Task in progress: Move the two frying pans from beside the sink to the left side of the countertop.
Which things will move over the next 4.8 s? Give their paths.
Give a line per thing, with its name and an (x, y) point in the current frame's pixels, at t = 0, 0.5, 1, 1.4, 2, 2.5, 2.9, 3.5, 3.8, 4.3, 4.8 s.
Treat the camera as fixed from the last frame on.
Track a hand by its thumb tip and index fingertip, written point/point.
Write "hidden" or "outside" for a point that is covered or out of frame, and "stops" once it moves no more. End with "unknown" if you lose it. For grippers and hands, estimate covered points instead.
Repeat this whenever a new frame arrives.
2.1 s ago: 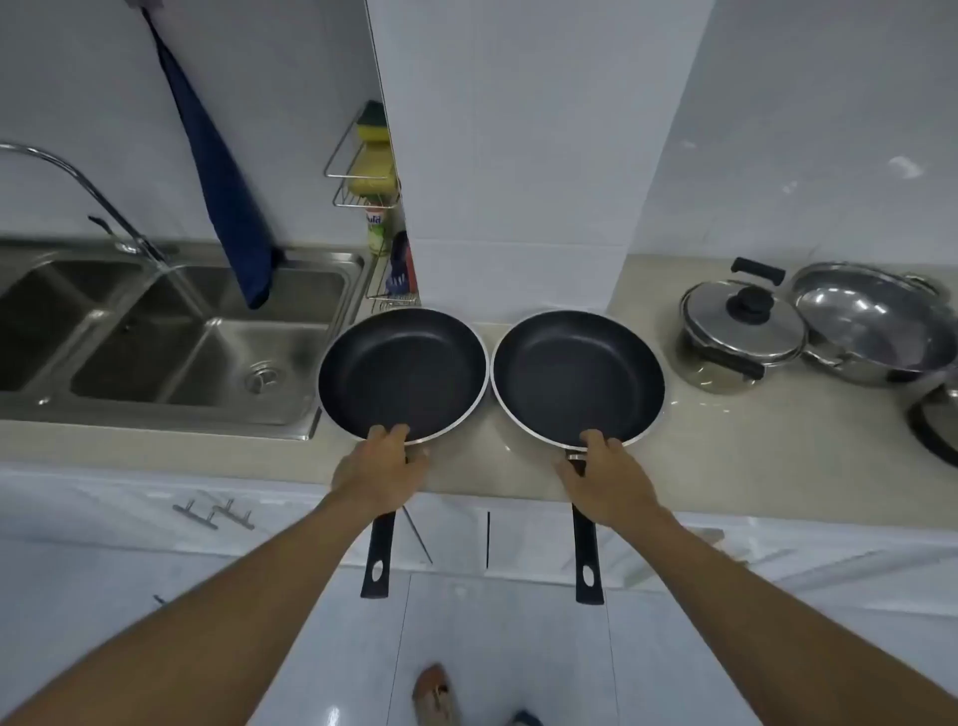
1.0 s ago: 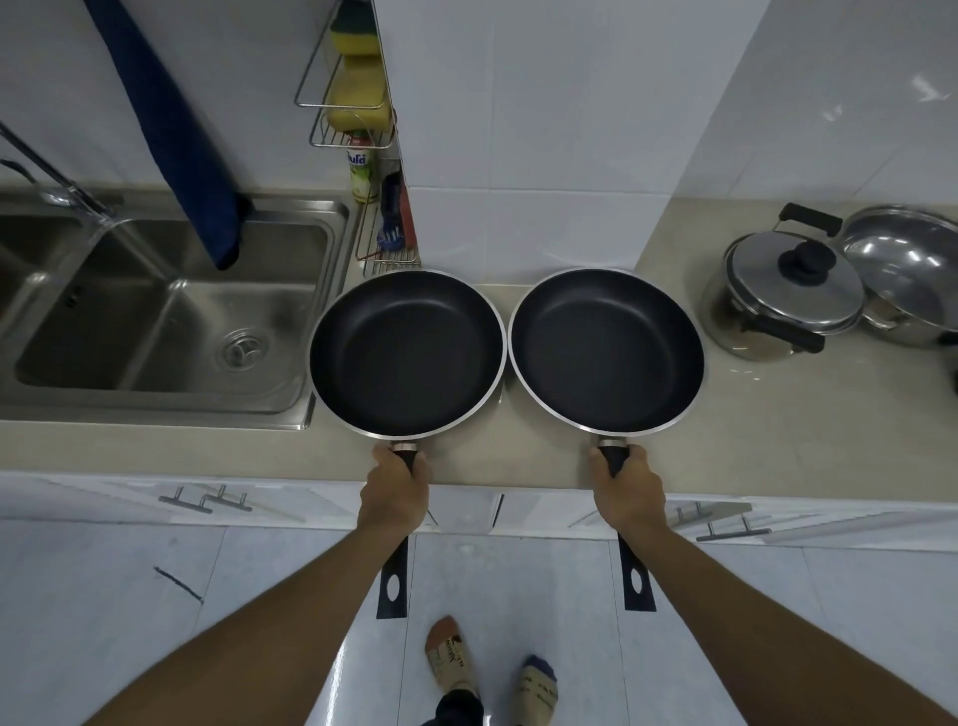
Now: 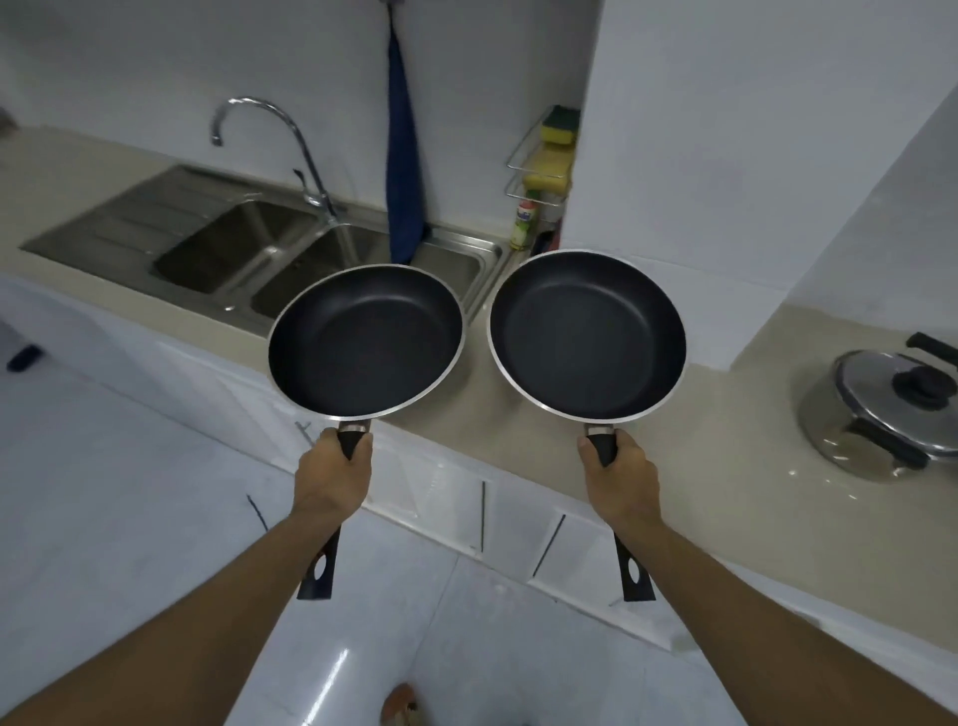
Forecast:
black frying pan: (367, 341) (85, 304) outside outside outside outside outside outside outside outside outside
black frying pan: (587, 337) (366, 271) (165, 235) (53, 192) outside outside outside outside (11, 142) (54, 156) (61, 162)
left hand: (364, 434)/(351, 449) (114, 405)/(115, 434) outside outside outside outside outside outside outside outside outside
right hand: (585, 438)/(596, 450) (365, 367)/(381, 378) (171, 321)/(193, 332) (73, 263)/(97, 270) outside outside outside outside outside (1, 174)/(4, 181) outside/(3, 183)

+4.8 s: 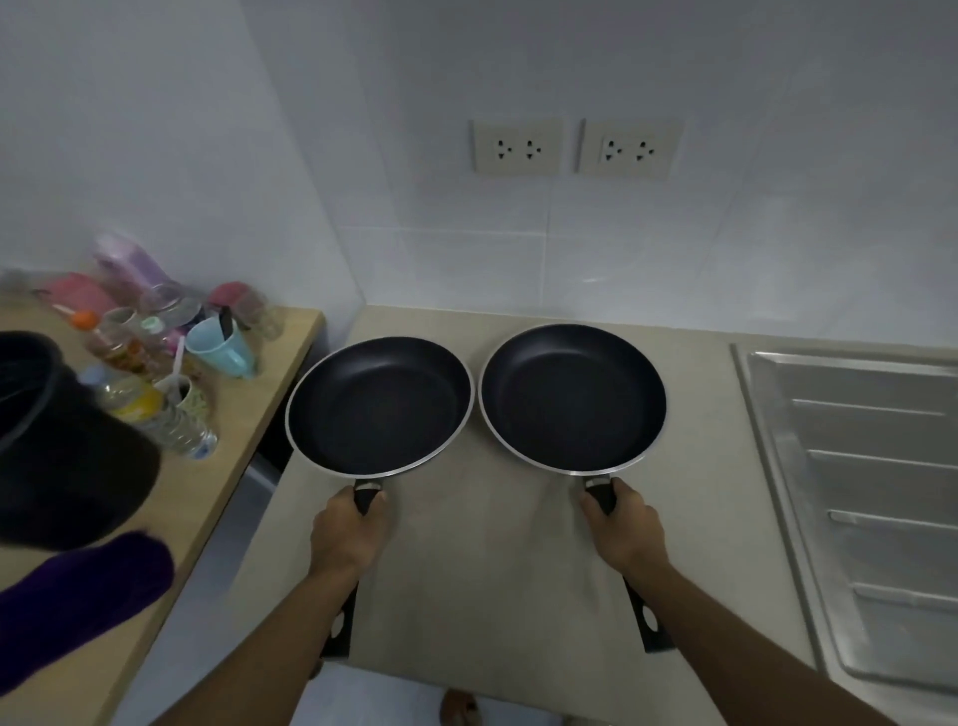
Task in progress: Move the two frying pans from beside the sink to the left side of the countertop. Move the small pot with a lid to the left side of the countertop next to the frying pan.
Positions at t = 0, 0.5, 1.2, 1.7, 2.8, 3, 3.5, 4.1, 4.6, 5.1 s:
black frying pan: (380, 407) (361, 378) (363, 348) (362, 349) hidden hidden hidden hidden hidden hidden
black frying pan: (573, 400) (555, 388) (541, 373) (541, 373) (541, 373) hidden hidden hidden hidden hidden
left hand: (381, 493)/(375, 509) (351, 463)/(342, 460) (347, 428)/(337, 419) (357, 436)/(343, 431) outside outside unknown
right hand: (584, 493)/(596, 503) (543, 477)/(554, 481) (515, 455)/(532, 459) (516, 444)/(544, 454) outside outside unknown

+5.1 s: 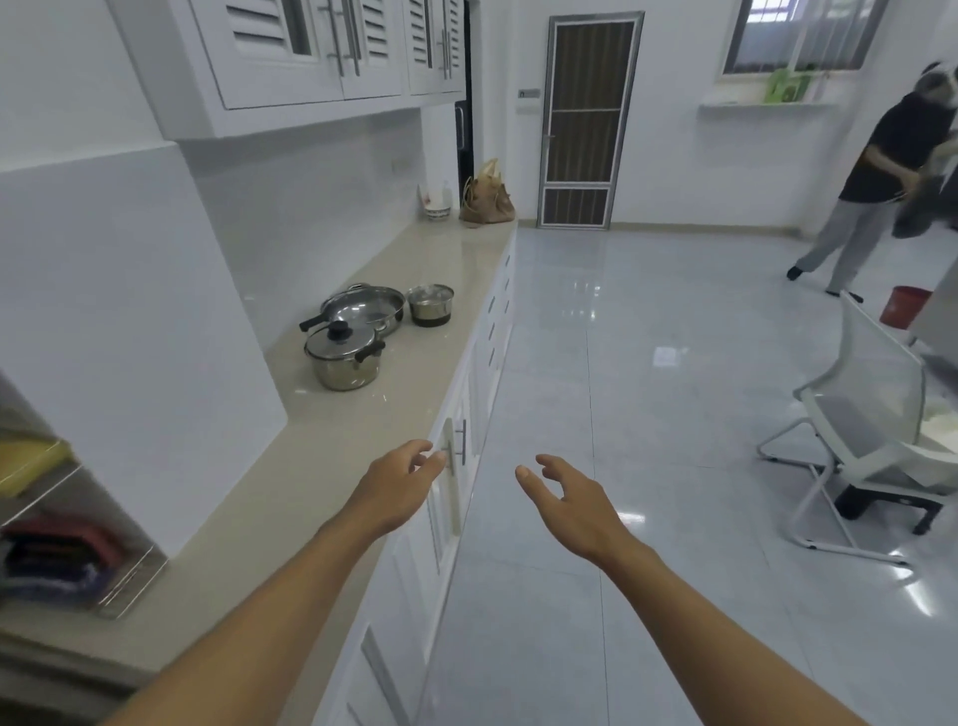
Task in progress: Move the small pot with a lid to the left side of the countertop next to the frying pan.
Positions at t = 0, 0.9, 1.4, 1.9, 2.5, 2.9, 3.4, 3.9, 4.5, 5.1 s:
small steel pot with black-knobbed lid: (344, 355) (344, 355) (344, 355) (344, 355) (343, 358) (340, 365) (338, 374) (344, 385) (351, 438) (365, 621)
left hand: (440, 451)/(432, 442) (434, 323)/(423, 329) (386, 307)/(383, 316) (348, 331)/(356, 336) (352, 357)/(335, 351) (336, 367)/(324, 365) (338, 369)/(326, 385) (338, 381)/(340, 382) (345, 428)/(356, 440) (393, 641)/(414, 665)
right hand: (523, 468)/(536, 454) (491, 312)/(492, 320) (432, 292)/(435, 298) (367, 298)/(365, 306) (343, 322)/(341, 327) (341, 323)/(346, 329) (317, 328)/(308, 326) (323, 340)/(317, 341) (324, 385)/(321, 384) (308, 556)/(295, 554)

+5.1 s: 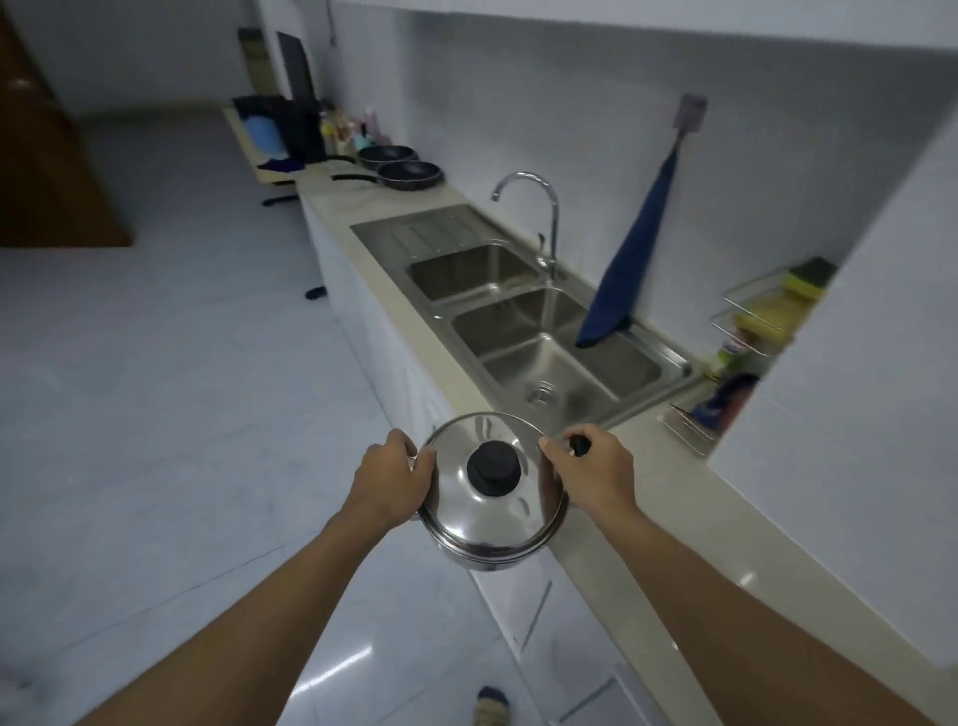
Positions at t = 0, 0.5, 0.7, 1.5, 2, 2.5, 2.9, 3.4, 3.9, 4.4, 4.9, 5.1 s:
small steel pot with black-knobbed lid: (493, 488) (388, 373) (366, 343) (297, 251) (306, 209) (335, 189) (361, 179) (383, 177) (397, 177) (416, 173) (427, 171) (427, 171)
left hand: (430, 443)/(413, 458) (335, 340)/(318, 353) (315, 313)/(300, 327) (258, 223)/(250, 234) (279, 187)/(272, 193) (318, 170)/(313, 174) (352, 163)/(347, 167) (376, 163)/(372, 166) (396, 166)/(394, 171) (418, 162)/(417, 169) (429, 160)/(429, 165) (429, 160)/(430, 165)
right hand: (543, 438)/(560, 441) (422, 330)/(439, 328) (396, 302)/(412, 303) (322, 222)/(338, 225) (332, 189)/(338, 191) (360, 176)/(368, 180) (383, 171)/(391, 174) (403, 172)/(415, 178) (415, 175)/(427, 182) (434, 170)/(446, 179) (448, 168)/(460, 177) (448, 169)/(460, 178)

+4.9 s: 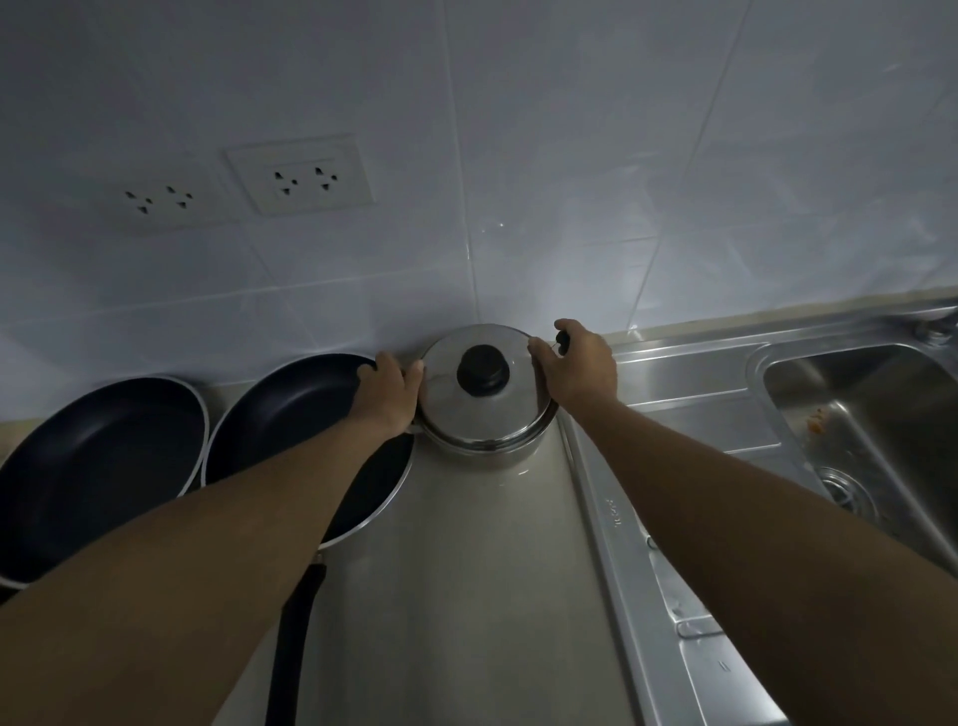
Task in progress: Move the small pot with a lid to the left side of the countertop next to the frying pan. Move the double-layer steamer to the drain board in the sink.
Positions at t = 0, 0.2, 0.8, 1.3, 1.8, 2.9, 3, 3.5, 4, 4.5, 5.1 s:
left hand: (419, 362)/(393, 369) (418, 362)/(389, 365) (497, 368)/(483, 351) (785, 466)/(749, 439) outside outside outside outside outside outside outside
right hand: (532, 336)/(558, 325) (532, 337)/(559, 325) (598, 375)/(634, 346) (952, 519)/outside outside unknown

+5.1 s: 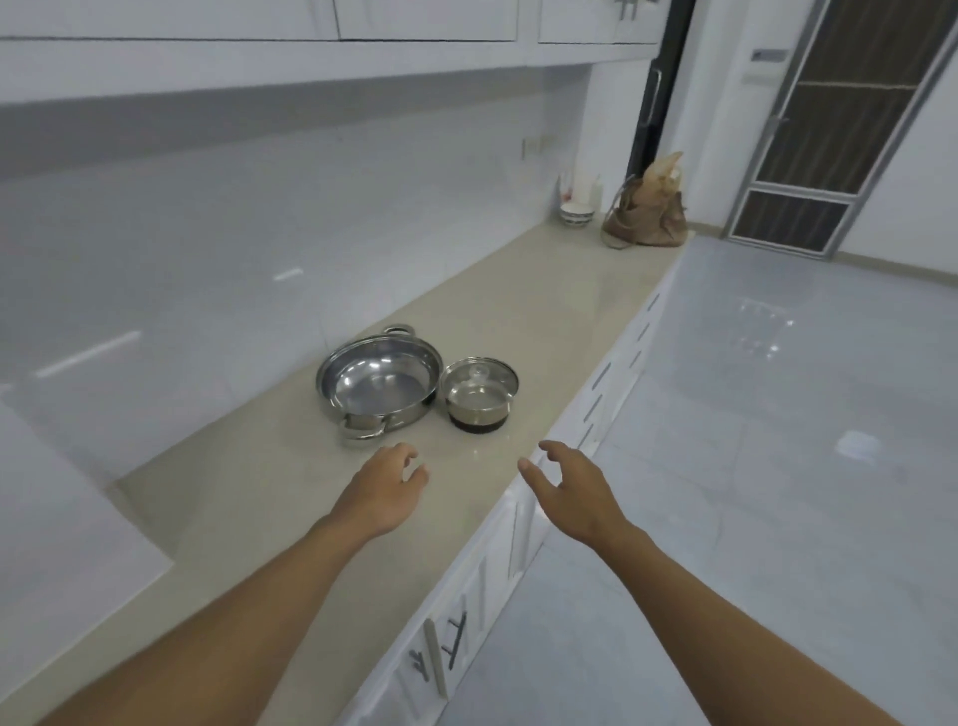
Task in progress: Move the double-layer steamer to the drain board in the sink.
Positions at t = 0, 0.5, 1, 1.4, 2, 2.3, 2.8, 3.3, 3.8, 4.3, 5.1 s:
wide steel two-handled steamer: (380, 382) (380, 382) (380, 382) (383, 379) (352, 421) (352, 440) (320, 468) (196, 617) outside hidden hidden
left hand: (424, 466)/(418, 456) (405, 390)/(399, 390) (365, 391)/(361, 400) (359, 418)/(351, 406) (304, 463)/(280, 462) (303, 461)/(288, 478) (265, 497)/(252, 521) outside outside unknown
right hand: (523, 461)/(542, 442) (477, 377)/(489, 369) (421, 341)/(427, 340) (407, 340)/(416, 347) (369, 358)/(373, 345) (364, 370)/(373, 359) (334, 395)/(341, 374) (223, 501)/(209, 479) outside unknown

